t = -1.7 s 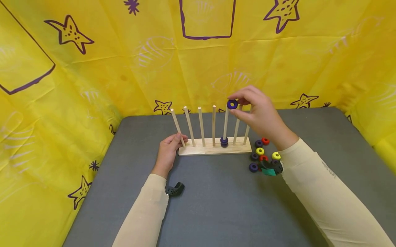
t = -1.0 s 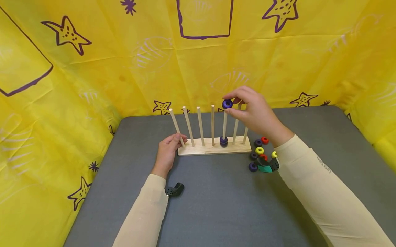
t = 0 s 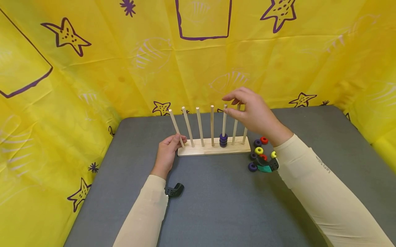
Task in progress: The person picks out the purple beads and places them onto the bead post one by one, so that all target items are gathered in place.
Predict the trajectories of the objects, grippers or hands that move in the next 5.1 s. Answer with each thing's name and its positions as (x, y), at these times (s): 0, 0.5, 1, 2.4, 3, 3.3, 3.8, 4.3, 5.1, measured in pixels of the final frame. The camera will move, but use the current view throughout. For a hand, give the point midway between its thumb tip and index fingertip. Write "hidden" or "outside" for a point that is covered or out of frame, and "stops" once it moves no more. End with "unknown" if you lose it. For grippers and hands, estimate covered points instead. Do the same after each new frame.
right hand: (222, 106) (229, 98) (240, 89) (256, 115) (263, 125) (262, 129) (257, 139) stops

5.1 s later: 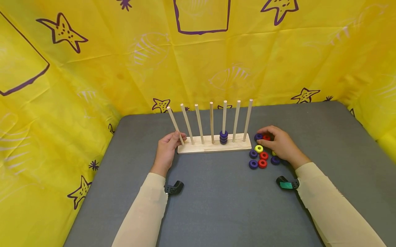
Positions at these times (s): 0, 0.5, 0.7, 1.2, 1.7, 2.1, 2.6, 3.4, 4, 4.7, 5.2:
purple bead: (259, 137) (259, 135) (260, 134) (260, 132) (260, 130) (259, 130) (258, 125) (256, 112) (250, 104) (237, 101) (230, 100)
right hand: (256, 138) (258, 136) (258, 135) (258, 134) (257, 132) (256, 132) (256, 127) (254, 113) (248, 106) (234, 103) (226, 101)

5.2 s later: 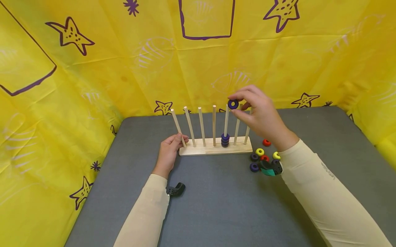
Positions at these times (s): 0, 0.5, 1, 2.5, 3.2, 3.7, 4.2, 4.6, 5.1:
purple bead: (233, 104) (229, 104) (228, 103) (225, 133) stops
right hand: (229, 105) (225, 105) (224, 103) (237, 91) (253, 87) (259, 93) (263, 100) (272, 109) (281, 126)

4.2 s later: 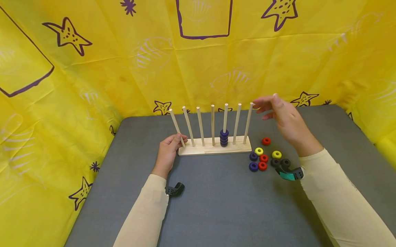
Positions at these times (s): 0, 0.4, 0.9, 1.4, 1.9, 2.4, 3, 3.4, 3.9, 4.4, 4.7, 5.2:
right hand: (261, 100) (270, 109) (280, 125) (285, 140) (285, 154) (285, 160) (286, 160) (286, 162) (286, 160) stops

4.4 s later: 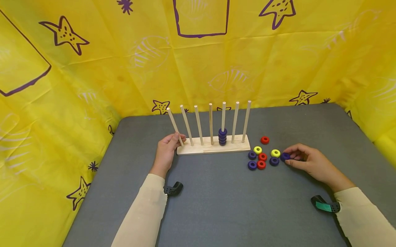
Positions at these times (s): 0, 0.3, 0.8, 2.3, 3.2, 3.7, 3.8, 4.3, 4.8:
purple bead: (285, 156) (286, 156) (287, 155) (281, 139) (263, 121) (251, 116) (249, 115) (237, 112) (229, 105)
right hand: (285, 158) (286, 157) (286, 156) (281, 142) (261, 124) (249, 119) (247, 118) (235, 114) (227, 106)

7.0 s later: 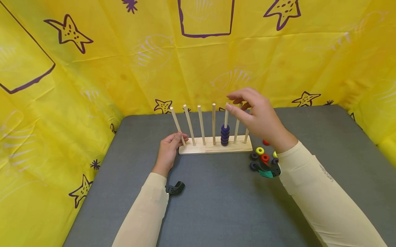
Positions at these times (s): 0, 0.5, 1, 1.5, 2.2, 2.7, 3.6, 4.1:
right hand: (225, 103) (240, 101) (253, 114) (260, 126) (264, 143) (283, 149) (274, 162) (275, 162)

